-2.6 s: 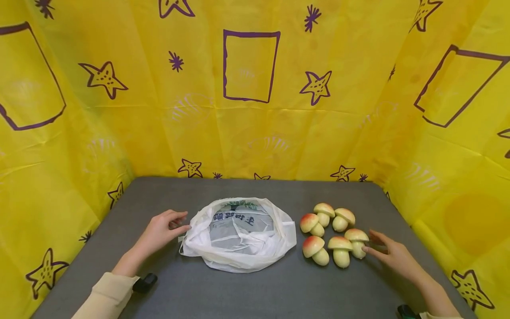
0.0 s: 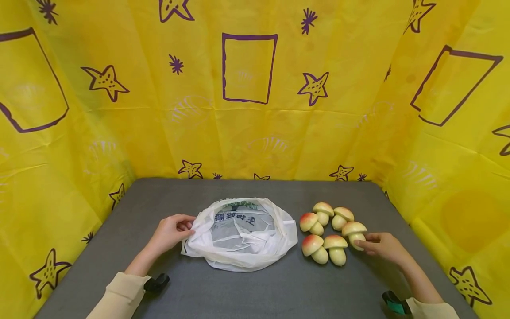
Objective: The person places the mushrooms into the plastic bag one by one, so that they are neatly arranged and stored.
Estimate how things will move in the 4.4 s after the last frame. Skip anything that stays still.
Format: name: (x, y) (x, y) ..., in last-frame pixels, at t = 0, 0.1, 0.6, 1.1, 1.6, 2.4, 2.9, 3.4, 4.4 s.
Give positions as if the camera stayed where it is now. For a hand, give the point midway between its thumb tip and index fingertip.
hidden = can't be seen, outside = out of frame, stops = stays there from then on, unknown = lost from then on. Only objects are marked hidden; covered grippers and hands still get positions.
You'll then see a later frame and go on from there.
toy mushroom with red-tinged cap: (355, 235) (356, 233) (358, 228) (350, 221) (338, 216) (316, 205) (301, 201) (284, 200) (259, 202)
right hand: (361, 242) (362, 242) (363, 236) (356, 229) (342, 223) (320, 213) (302, 209) (285, 210) (260, 210)

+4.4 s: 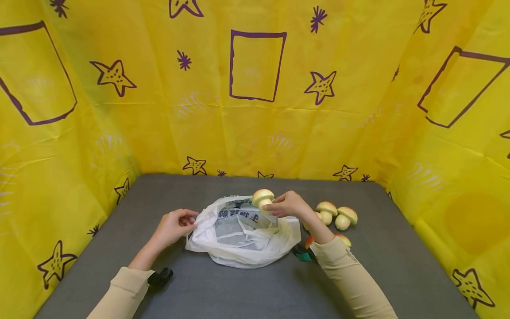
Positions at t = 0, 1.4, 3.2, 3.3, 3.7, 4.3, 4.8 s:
toy mushroom with red-tinged cap: (264, 200) (243, 209) (228, 213) stops
right hand: (265, 207) (244, 216) (230, 219) (229, 220) (227, 220) (229, 220) (237, 215)

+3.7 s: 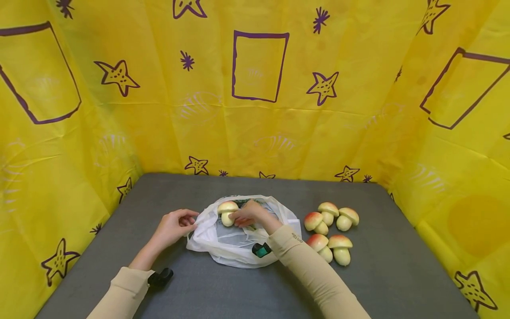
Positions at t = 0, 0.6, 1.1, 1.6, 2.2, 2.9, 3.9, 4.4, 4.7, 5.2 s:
right hand: (229, 220) (230, 220) (238, 215) (249, 210) (270, 206) (297, 206) (329, 216) (343, 223) (349, 229) (350, 242)

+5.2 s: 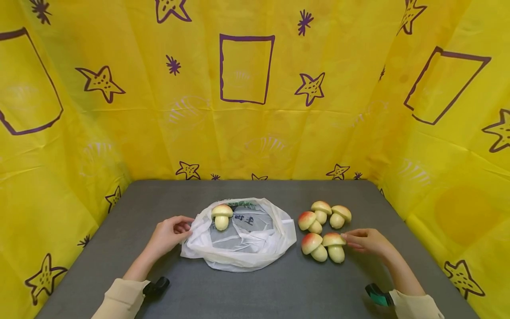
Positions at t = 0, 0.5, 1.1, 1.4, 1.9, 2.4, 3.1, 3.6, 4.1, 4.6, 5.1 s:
toy mushroom with red-tinged cap: (335, 247) (335, 247) (333, 247) (331, 246) (331, 243) (333, 241) (334, 230) (328, 219) (310, 209) (294, 205) (277, 204)
right hand: (344, 240) (342, 247) (337, 249) (333, 251) (333, 248) (336, 245) (335, 236) (330, 224) (312, 214) (295, 209) (279, 207)

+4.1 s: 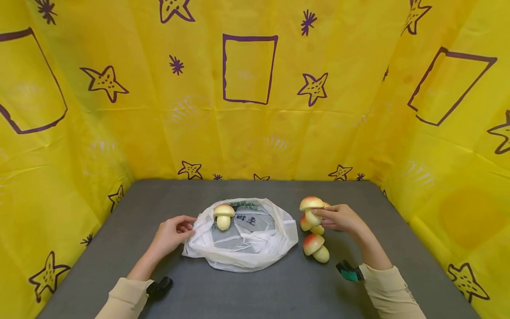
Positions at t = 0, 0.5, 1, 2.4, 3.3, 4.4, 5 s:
toy mushroom with red-tinged cap: (312, 210) (296, 205) (279, 204) (250, 207) (248, 214) (244, 216) (244, 216)
right hand: (314, 214) (297, 210) (281, 207) (250, 212) (247, 218) (244, 222) (243, 224)

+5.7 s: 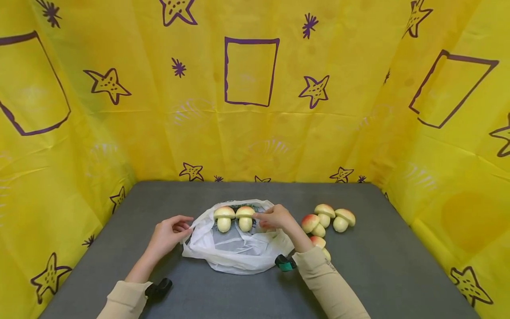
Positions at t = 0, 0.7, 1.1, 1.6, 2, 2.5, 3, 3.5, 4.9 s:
right hand: (255, 219) (279, 209) (291, 213) (307, 220) (316, 224) (323, 230) (326, 242) (324, 249) (316, 259)

